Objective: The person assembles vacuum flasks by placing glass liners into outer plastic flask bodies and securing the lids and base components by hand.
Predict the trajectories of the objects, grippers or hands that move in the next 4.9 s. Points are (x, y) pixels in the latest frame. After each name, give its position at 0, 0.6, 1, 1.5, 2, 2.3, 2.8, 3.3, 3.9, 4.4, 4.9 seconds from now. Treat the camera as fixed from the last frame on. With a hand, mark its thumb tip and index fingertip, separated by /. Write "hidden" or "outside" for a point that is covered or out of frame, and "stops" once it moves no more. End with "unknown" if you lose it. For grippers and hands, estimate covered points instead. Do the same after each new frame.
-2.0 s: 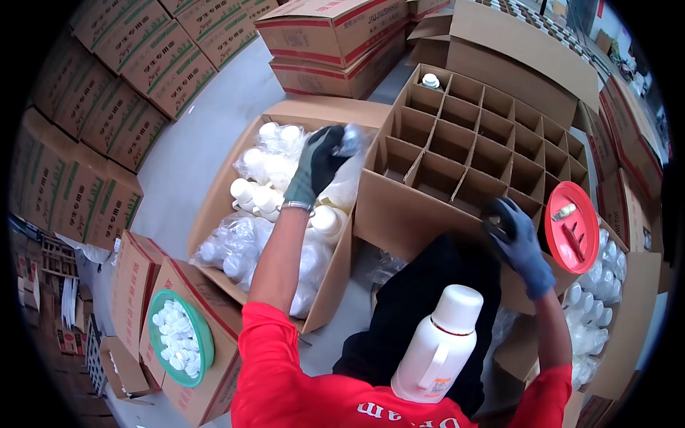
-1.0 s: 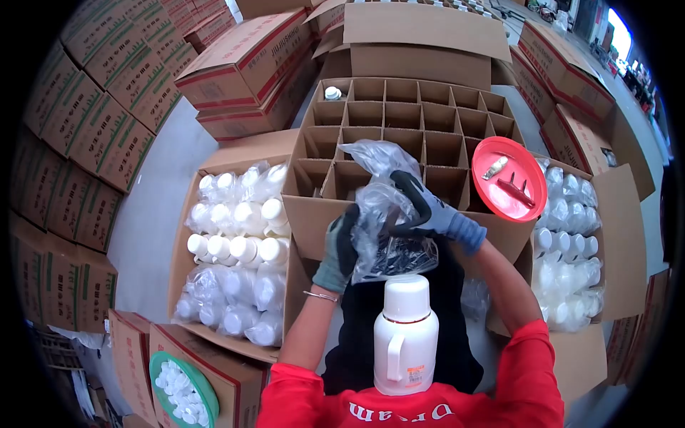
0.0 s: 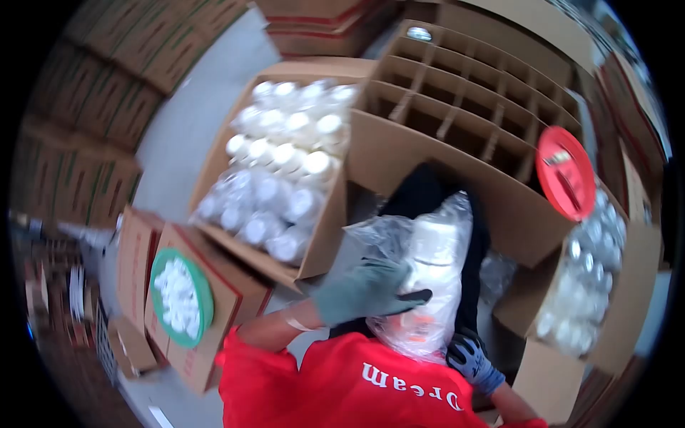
white vacuum flask with handle: (428, 284) (210, 185) (216, 183) (226, 176) stops
clear plastic bag: (417, 267) (219, 182) (213, 189) (225, 179) stops
white vacuum flask with handle: (317, 169) (317, 169) (317, 169) (317, 169) (316, 149) (328, 122) (429, 272) (432, 267) (432, 267) (432, 267) (446, 255)
white flask base with black plug: hidden hidden hidden hidden hidden hidden (444, 231) (455, 220) (451, 146) (488, 151) (498, 124)
white flask cup lid: (317, 164) (317, 164) (317, 164) (317, 164) (313, 127) (307, 110) (418, 320) stops
left hand: (407, 293)/(401, 281) (215, 212)/(217, 206) (229, 192)/(228, 197) (307, 173)/(305, 176) (299, 155)/(300, 158) (298, 160)/(299, 144) (408, 213)/(414, 204) (388, 196)/(408, 198) (416, 134)/(437, 144) (461, 177)/(487, 155) (469, 203)/(486, 184)
right hand: (451, 369)/(446, 359) (340, 230)/(329, 210) (375, 215)/(371, 196) (373, 213)/(369, 196) (387, 218)/(384, 200) (418, 158)/(419, 139) (463, 260)/(468, 247) (499, 235)/(496, 214) (469, 185)/(490, 131) (487, 154)/(496, 114) (431, 44)/(430, 29)

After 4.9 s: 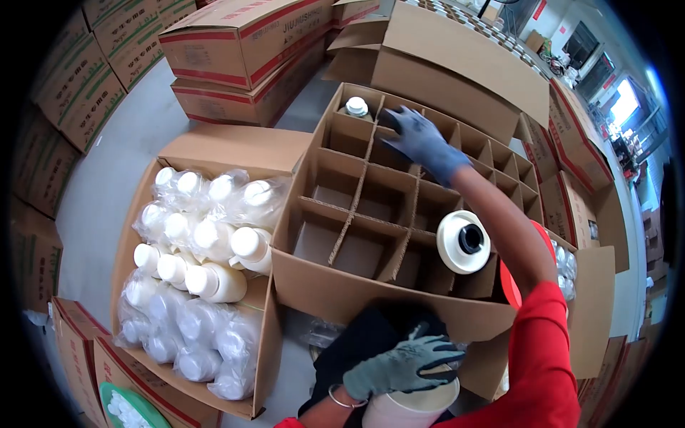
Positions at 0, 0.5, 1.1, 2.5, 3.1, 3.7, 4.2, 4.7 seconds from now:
white vacuum flask with handle: (412, 404) (420, 385) (430, 420) (367, 415) outside outside (425, 427) outside
white flask base with black plug: (463, 241) (463, 241) (463, 241) (463, 241) (463, 241) (463, 241) (463, 241) (439, 262)
silver glass flask liner: (356, 109) (359, 108) (470, 294) hidden (407, 427) (434, 420) (428, 416) (429, 424)
white flask cup lid: outside outside outside (546, 296) (535, 288) stops
left hand: (441, 382)/(459, 355) (445, 362)/(457, 334) (425, 325)/(400, 280) (336, 417)/(329, 394) (320, 416)/(320, 394) (352, 410)/(352, 398) (413, 415)/(420, 392) (448, 337)/(444, 302)
right hand: (382, 137)/(381, 113) (361, 108)/(368, 90) (515, 298)/(527, 260) (540, 304)/(561, 283) outside outside (452, 416)/(456, 398) (469, 307)/(480, 277)

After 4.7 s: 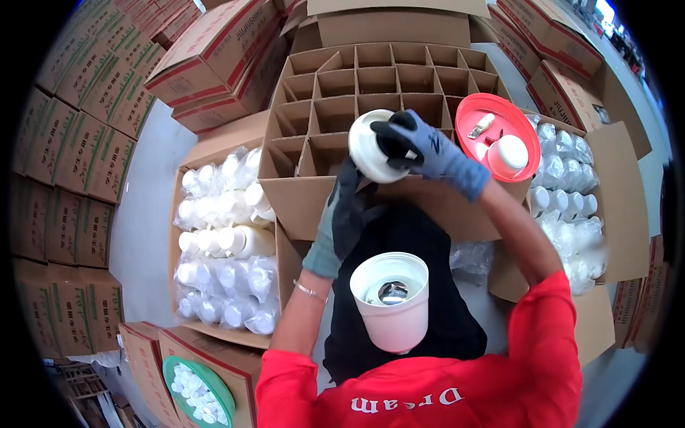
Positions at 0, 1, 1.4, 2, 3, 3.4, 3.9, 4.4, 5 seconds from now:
white vacuum flask with handle: (392, 304) (411, 318) (429, 329) (449, 312) (400, 234) (375, 177) (361, 182) (358, 267) (361, 268)
white flask base with black plug: (380, 146) (398, 290) (442, 321) hidden (398, 184) (361, 152) (314, 114) (377, 255) (392, 258)
white flask cup lid: (508, 154) (508, 154) (508, 154) (508, 154) (508, 154) (479, 218) (419, 272) hidden hidden
red two-pronged wrench: (489, 142) (489, 142) (489, 142) (489, 142) (489, 142) (489, 142) (489, 142) (497, 141) (422, 274)
left hand: (352, 176)/(363, 161) (405, 343)/(416, 291) (402, 294)/(400, 284) (430, 329)/(445, 311) (357, 238)/(364, 221) (380, 218)/(386, 195) (372, 251)/(353, 224) (310, 250)/(314, 245) (332, 240)/(337, 239)
right hand: (397, 164)/(376, 128) (385, 275)/(370, 269) (458, 339)/(480, 320) (469, 295)/(460, 272) (482, 186)/(497, 144) (492, 250)/(502, 205) (425, 280)/(408, 252) (498, 153)/(499, 139) (428, 278)/(410, 262)

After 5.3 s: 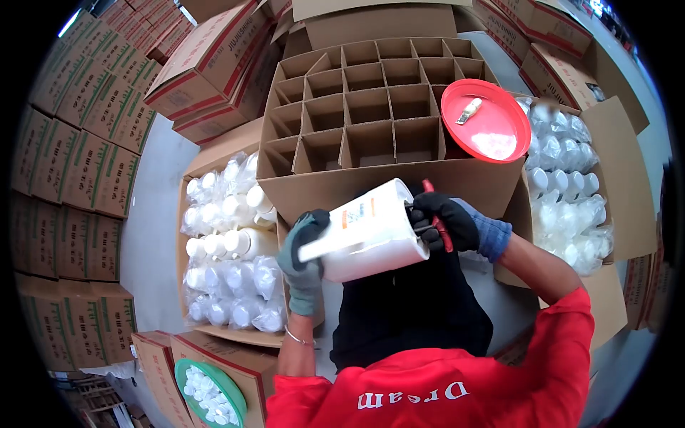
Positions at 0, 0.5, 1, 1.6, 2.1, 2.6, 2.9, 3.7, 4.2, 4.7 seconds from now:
white vacuum flask with handle: (367, 232) (358, 262) (364, 238) (401, 310) (397, 304) (397, 304) (397, 304) (397, 304) (397, 304) (407, 308)
white flask base with black plug: (413, 219) (385, 257) (411, 224) hidden hidden hidden hidden hidden hidden hidden
red two-pronged wrench: (437, 216) (423, 242) (431, 201) (491, 133) stops
clear plastic bag: hidden hidden hidden (207, 220) (228, 209) (230, 168) (323, 134) (334, 219) (333, 202) (376, 290)
left hand: (312, 235)/(316, 223) (337, 230)/(344, 227) (312, 226)/(315, 214) (355, 297)/(369, 269) (229, 214)/(229, 215) (192, 146)/(215, 120) (280, 222)/(267, 166) (319, 230)/(331, 215) (331, 230)/(314, 207) (360, 354)/(375, 333)
right hand: (424, 195)/(417, 215) (432, 260)/(410, 261) (412, 218)/(411, 213) (496, 125)/(494, 114) (437, 158)/(427, 136) (253, 164)/(256, 172) (373, 71)/(361, 78) (377, 206)/(362, 179) (386, 174)/(386, 157) (448, 333)/(439, 320)

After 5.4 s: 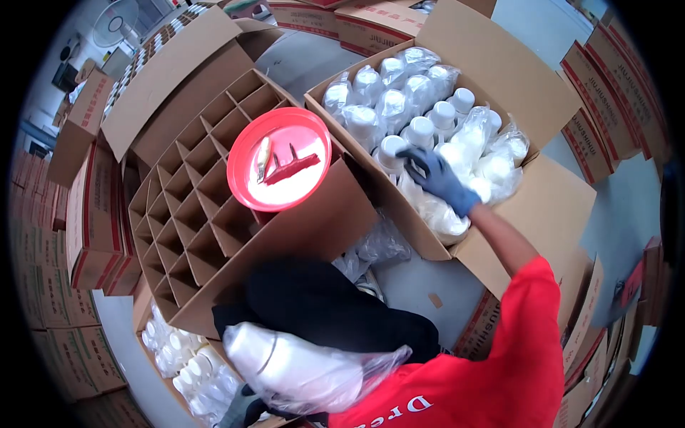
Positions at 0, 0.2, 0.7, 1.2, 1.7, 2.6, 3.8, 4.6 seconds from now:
white vacuum flask with handle: (294, 369) (246, 351) (284, 297) (389, 125) (392, 142) (392, 142) hidden hidden
white flask cup lid: (248, 347) (173, 329) (203, 277) (387, 109) (393, 123) hidden hidden hidden
clear plastic bag: (316, 372) (276, 355) (316, 300) (393, 132) (394, 148) (394, 148) hidden hidden
pale grey vacuum flask: (393, 154) (389, 151) (401, 136) (511, 152) (314, 304) (279, 369) stops
red plastic bowl: (279, 159) (279, 159) (279, 159) (279, 159) (279, 159) (282, 156) (441, 166) (441, 166)
cardboard carton with dividers: (236, 203) (236, 203) (236, 203) (236, 203) (236, 203) (236, 203) (210, 194) (203, 137)
left hand: (262, 387)/(266, 384) (242, 369)/(245, 367) (254, 319)/(258, 310) (395, 154)/(382, 147) (241, 290)/(249, 270) (214, 342)/(207, 330) (132, 328)/(115, 330) (31, 250)/(37, 228)
right hand: (408, 170)/(405, 152) (391, 158)/(378, 143) (392, 170)/(385, 160) (545, 164)/(541, 153) (350, 321)/(335, 300) (287, 215)/(266, 196) (285, 230)/(250, 230) (236, 130)/(233, 125)

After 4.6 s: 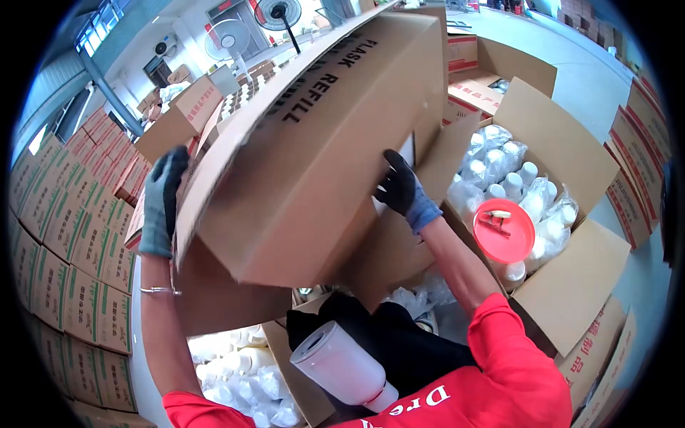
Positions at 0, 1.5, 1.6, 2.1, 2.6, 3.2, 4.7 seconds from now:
cardboard carton with dividers: (321, 166) (368, 153) (391, 147) (429, 186) (422, 188) (576, 180) hidden
divided carton full of glass liners: (308, 293) (308, 293) (308, 293) (308, 293) (308, 293) (308, 293) (335, 240)
left hand: (173, 159)/(183, 151) (281, 113)/(280, 109) (318, 117)/(318, 122) (392, 246)/(380, 233) (375, 269)/(367, 260) (448, 167)/(454, 158) (312, 301)/(322, 298)
right hand: (387, 158)/(380, 155) (570, 160)/(561, 150) (606, 223)/(602, 209) unknown

